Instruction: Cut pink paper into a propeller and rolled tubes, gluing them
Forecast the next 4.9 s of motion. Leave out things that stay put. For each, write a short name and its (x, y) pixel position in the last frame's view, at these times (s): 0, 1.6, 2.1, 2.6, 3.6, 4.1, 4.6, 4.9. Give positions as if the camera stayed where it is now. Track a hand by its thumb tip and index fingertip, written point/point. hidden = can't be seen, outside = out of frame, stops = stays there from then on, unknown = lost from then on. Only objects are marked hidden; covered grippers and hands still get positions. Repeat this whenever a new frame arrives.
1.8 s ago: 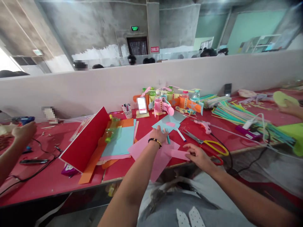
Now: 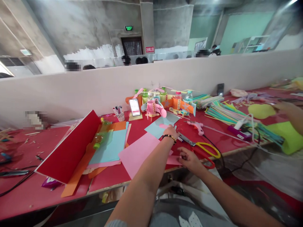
pink paper strip: (174, 160) (172, 159) (173, 160) (172, 159) (172, 158) (173, 156) (166, 148) (165, 147)
blue craft knife: hidden (129, 121) (124, 122) (124, 123) (123, 126) (120, 127) stops
pale blue pen: (179, 139) hidden hidden hidden (123, 123) (119, 125) stops
left hand: (179, 133)/(172, 128) (130, 125)/(130, 123) (122, 125)/(125, 121) unknown

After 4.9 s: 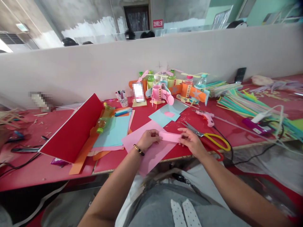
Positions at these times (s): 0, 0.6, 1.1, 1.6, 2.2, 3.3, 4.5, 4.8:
right hand: (179, 139)/(179, 130) (179, 139)/(178, 130) (176, 141)/(175, 131) (178, 140)/(176, 130) (177, 139)/(177, 136) (177, 139)/(178, 137) (176, 139)/(178, 143) (176, 139)/(178, 144)

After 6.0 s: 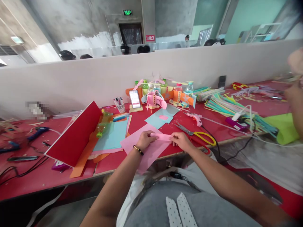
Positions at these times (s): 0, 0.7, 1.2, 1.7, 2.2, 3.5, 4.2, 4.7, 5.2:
pink paper strip: (162, 137) (161, 137) (161, 137) (161, 137) (162, 126) stops
left hand: (159, 138)/(156, 136) (158, 137)/(156, 136) (158, 137)/(156, 136) (158, 136)/(155, 135) (159, 126)/(156, 127) stops
right hand: (170, 138)/(172, 143) (170, 138)/(172, 142) (170, 138)/(172, 141) (169, 139)/(171, 141) (170, 129)/(171, 134) (167, 129)/(170, 134) stops

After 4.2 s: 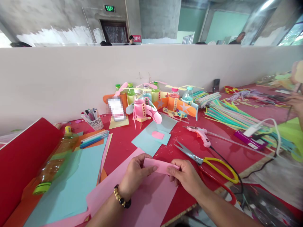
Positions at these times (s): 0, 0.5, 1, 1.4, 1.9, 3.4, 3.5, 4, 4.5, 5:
pink paper strip: (161, 166) (161, 166) (161, 167) (158, 164) (155, 162) (156, 162) (156, 162) (158, 163) (161, 166) (160, 169)
left hand: (157, 166)/(153, 165) (157, 166)/(152, 164) (158, 166)/(153, 164) (157, 164)/(153, 171) (154, 162)/(151, 168) (153, 162)/(151, 164) (152, 162)/(151, 163) (152, 163)/(151, 161) (151, 167)/(150, 163) (150, 172)/(148, 168)
right hand: (168, 167)/(173, 176) (168, 167)/(173, 176) (168, 166)/(173, 175) (167, 167)/(170, 174) (170, 164)/(174, 174) (172, 162)/(171, 159) (173, 162)/(171, 158) (173, 164)/(172, 162) (174, 167)/(173, 165) (174, 170)/(173, 167)

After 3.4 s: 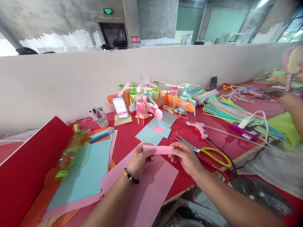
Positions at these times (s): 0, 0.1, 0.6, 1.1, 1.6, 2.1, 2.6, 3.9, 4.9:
pink paper strip: (159, 150) (158, 150) (160, 151) (163, 153) (163, 155) (163, 154) (159, 154) (161, 154) (159, 152)
left hand: (156, 150)/(154, 151) (155, 149)/(154, 151) (155, 150)/(154, 149) (154, 154)/(154, 150) (153, 157)/(152, 154) (151, 158)/(151, 155) (158, 160)/(156, 159) (165, 156)/(165, 156) (157, 152)/(157, 151)
right hand: (173, 149)/(171, 147) (173, 149)/(171, 147) (173, 151)/(173, 150) (174, 153)/(174, 152) (175, 156)/(173, 153) (175, 158)/(174, 152) (174, 152)/(174, 154) (172, 155)/(170, 156) (171, 155)/(171, 158)

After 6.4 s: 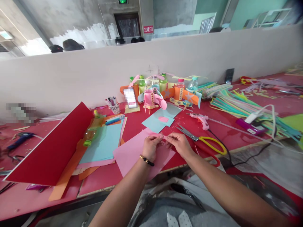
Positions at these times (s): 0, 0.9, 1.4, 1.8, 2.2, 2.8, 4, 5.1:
left hand: (163, 136)/(162, 138) (152, 130)/(151, 135) (142, 127)/(142, 130) (165, 136)/(164, 138) (164, 136)/(163, 140) (164, 136)/(162, 141) (164, 136)/(162, 141) (159, 134)/(157, 139)

